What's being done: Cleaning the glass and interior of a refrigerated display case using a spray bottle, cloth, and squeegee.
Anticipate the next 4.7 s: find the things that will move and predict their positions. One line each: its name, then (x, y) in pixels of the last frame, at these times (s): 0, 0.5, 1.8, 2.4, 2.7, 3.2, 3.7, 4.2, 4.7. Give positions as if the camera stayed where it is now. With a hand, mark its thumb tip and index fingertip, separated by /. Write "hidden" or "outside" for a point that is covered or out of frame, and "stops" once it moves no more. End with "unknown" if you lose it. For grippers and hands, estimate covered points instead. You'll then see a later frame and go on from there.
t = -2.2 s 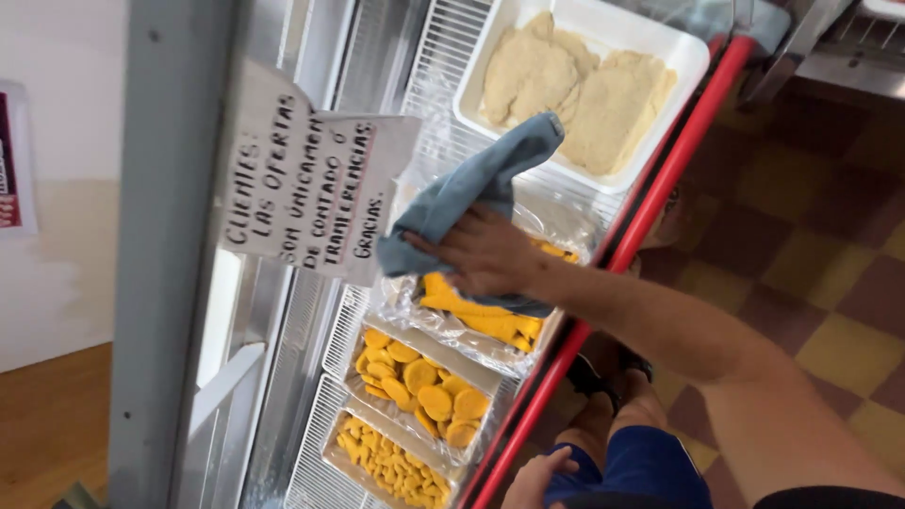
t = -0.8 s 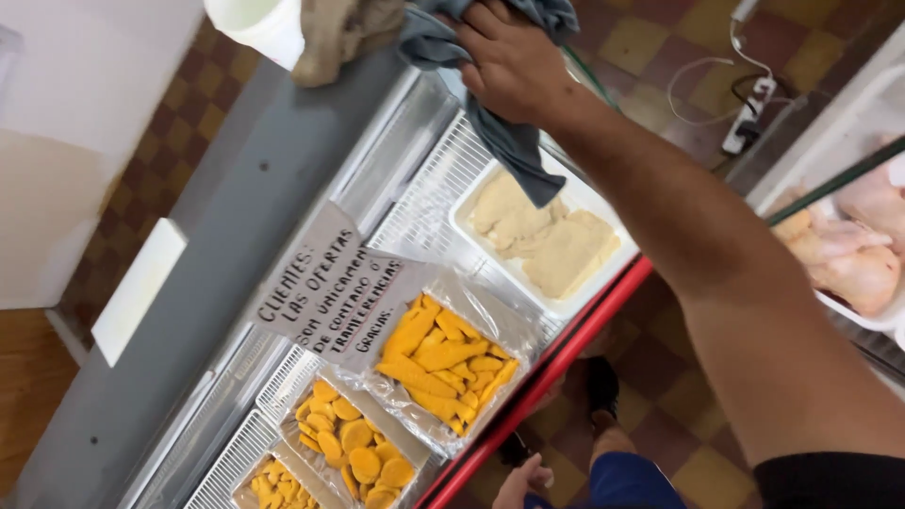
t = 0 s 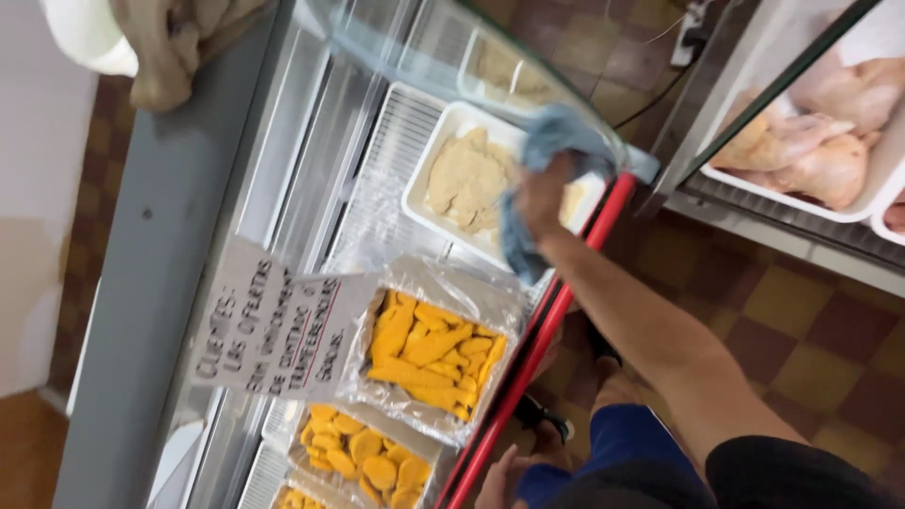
blue cleaning cloth: (549, 177) (556, 148) (579, 200) (508, 378) (503, 446) (530, 361) (407, 151) hidden hidden
left hand: (522, 488)/(511, 446) (520, 505)/(520, 449) outside/(540, 457) outside/(534, 460) (517, 467)/(475, 425) (571, 423)/(539, 373) (536, 470)/(517, 428) (524, 462)/(504, 421) (533, 466)/(516, 423)
right hand: (521, 168)/(540, 141) (522, 160)/(532, 130) (581, 162)/(584, 173) (524, 349)/(504, 351) (502, 435)/(504, 443) (543, 371)/(535, 328) (369, 183)/(341, 163) unknown

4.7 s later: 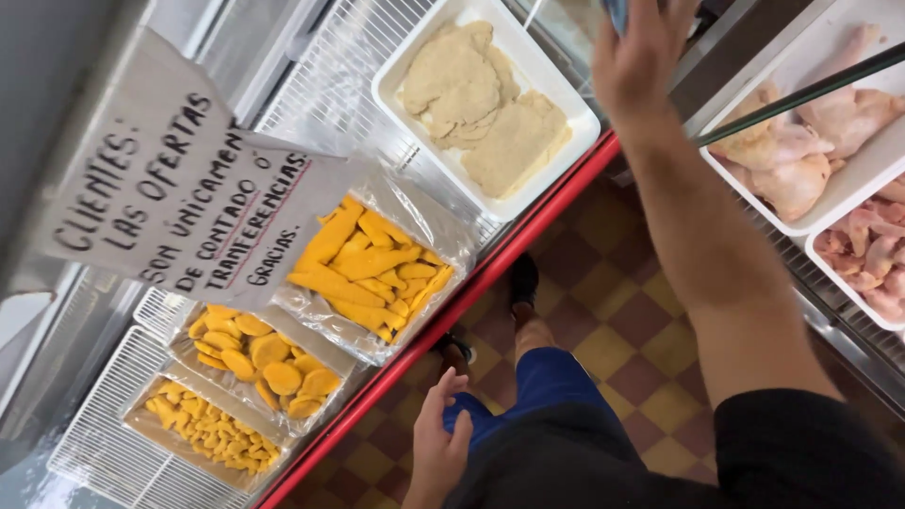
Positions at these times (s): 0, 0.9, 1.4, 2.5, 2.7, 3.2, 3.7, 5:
blue cleaning cloth: hidden (464, 306) (333, 370) (392, 217) (373, 245) (412, 218) (370, 154) hidden
left hand: (461, 411)/(452, 368) (469, 470)/(449, 426) outside outside outside outside/(390, 496) outside/(401, 479) outside

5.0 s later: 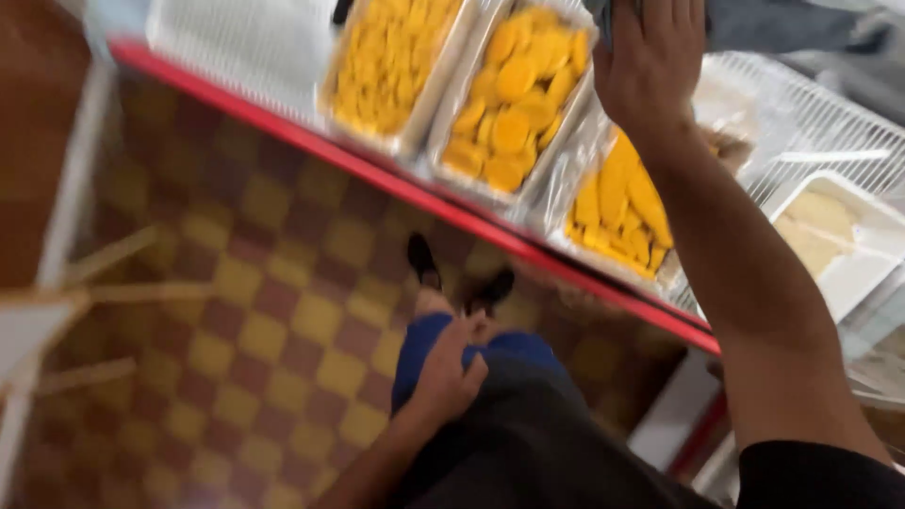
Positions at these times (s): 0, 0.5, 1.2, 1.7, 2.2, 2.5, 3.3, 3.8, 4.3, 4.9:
blue cleaning cloth: hidden (630, 254) (641, 293) (596, 397) (437, 487) (580, 266) outside hidden hidden hidden
black squeegee with green sponge: (342, 10) (342, 10) (342, 10) (342, 10) (342, 10) (342, 10) outside outside outside outside
left hand: (479, 352)/(482, 314) (434, 387)/(427, 351) (434, 440)/(430, 412) (481, 467)/(467, 424) (425, 477)/(420, 441) (385, 382)/(374, 339) outside outside outside outside/(21, 11)

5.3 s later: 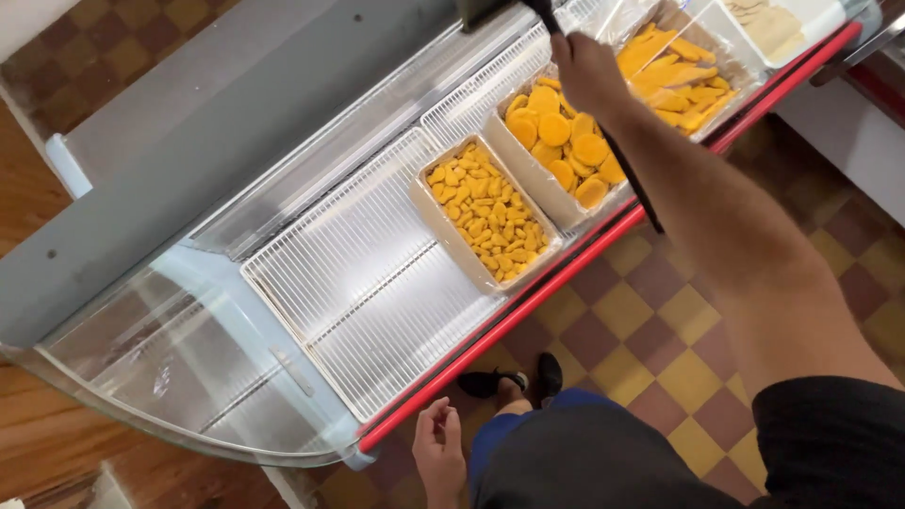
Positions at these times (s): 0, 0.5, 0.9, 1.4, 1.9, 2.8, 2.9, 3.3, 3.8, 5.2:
black squeegee with green sponge: (568, 59) (591, 137) (603, 181) (615, 222) (599, 268) (510, 121) (502, 111) (541, 190) (555, 300) (490, 285)
left hand: (450, 416)/(448, 404) (489, 427)/(485, 414) (532, 418)/(528, 407) (537, 443)/(536, 431) (541, 461)/(539, 448) (510, 473)/(508, 456) (500, 478)/(498, 459) (477, 486)/(478, 463) (489, 500)/(493, 476) outside/(447, 508)

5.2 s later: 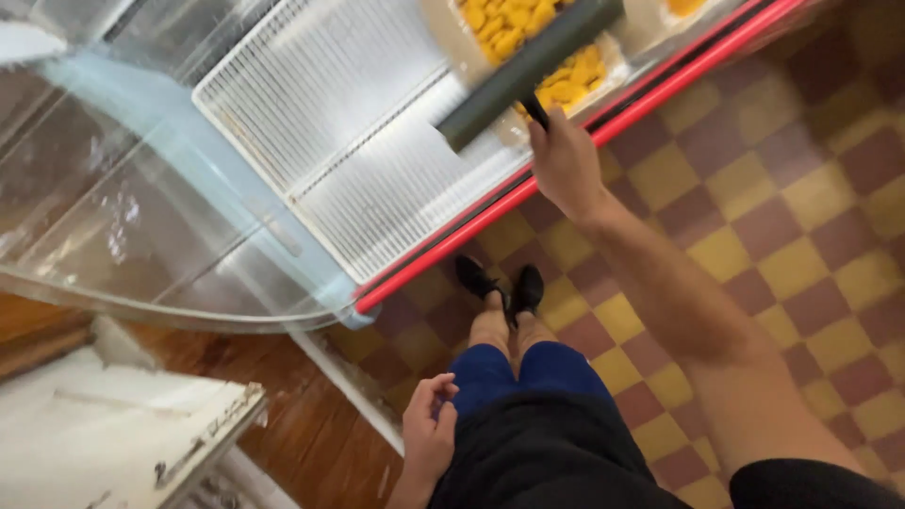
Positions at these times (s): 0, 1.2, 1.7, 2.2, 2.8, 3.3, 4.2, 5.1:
black squeegee with green sponge: (540, 116) hidden (440, 171) (482, 238) (219, 156) (347, 224) (443, 275) (308, 312)
left hand: (447, 408)/(455, 382) (401, 464)/(405, 433) (368, 455)/(377, 428) (379, 474)/(388, 446) (337, 481)/(344, 452) (322, 474)/(332, 446) (369, 478)/(380, 452) (319, 494)/(322, 463)
right hand: (533, 127)/(545, 129) outside/(309, 30) (434, 177)/(447, 188) (480, 251)/(493, 257) (196, 155)/(234, 168) (288, 192)/(315, 204) (441, 283)/(455, 293) (199, 246)/(234, 239)

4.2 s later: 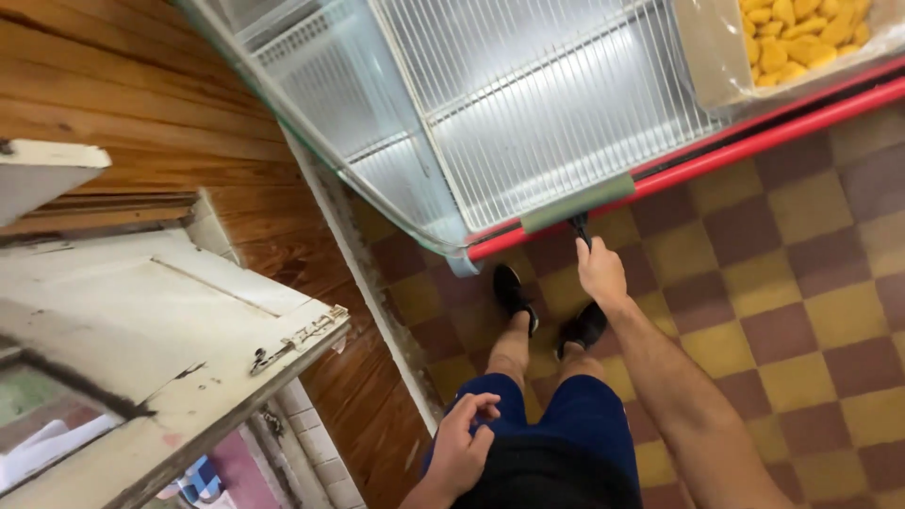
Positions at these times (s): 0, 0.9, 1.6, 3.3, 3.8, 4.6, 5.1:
black squeegee with green sponge: (583, 233) (506, 204) (519, 260) outside outside outside outside
left hand: (486, 425)/(500, 400) (438, 424)/(449, 391) (437, 463)/(450, 434) outside outside outside outside
right hand: (581, 241)/(589, 257) (419, 89)/(448, 97) (512, 262)/(526, 262) unknown

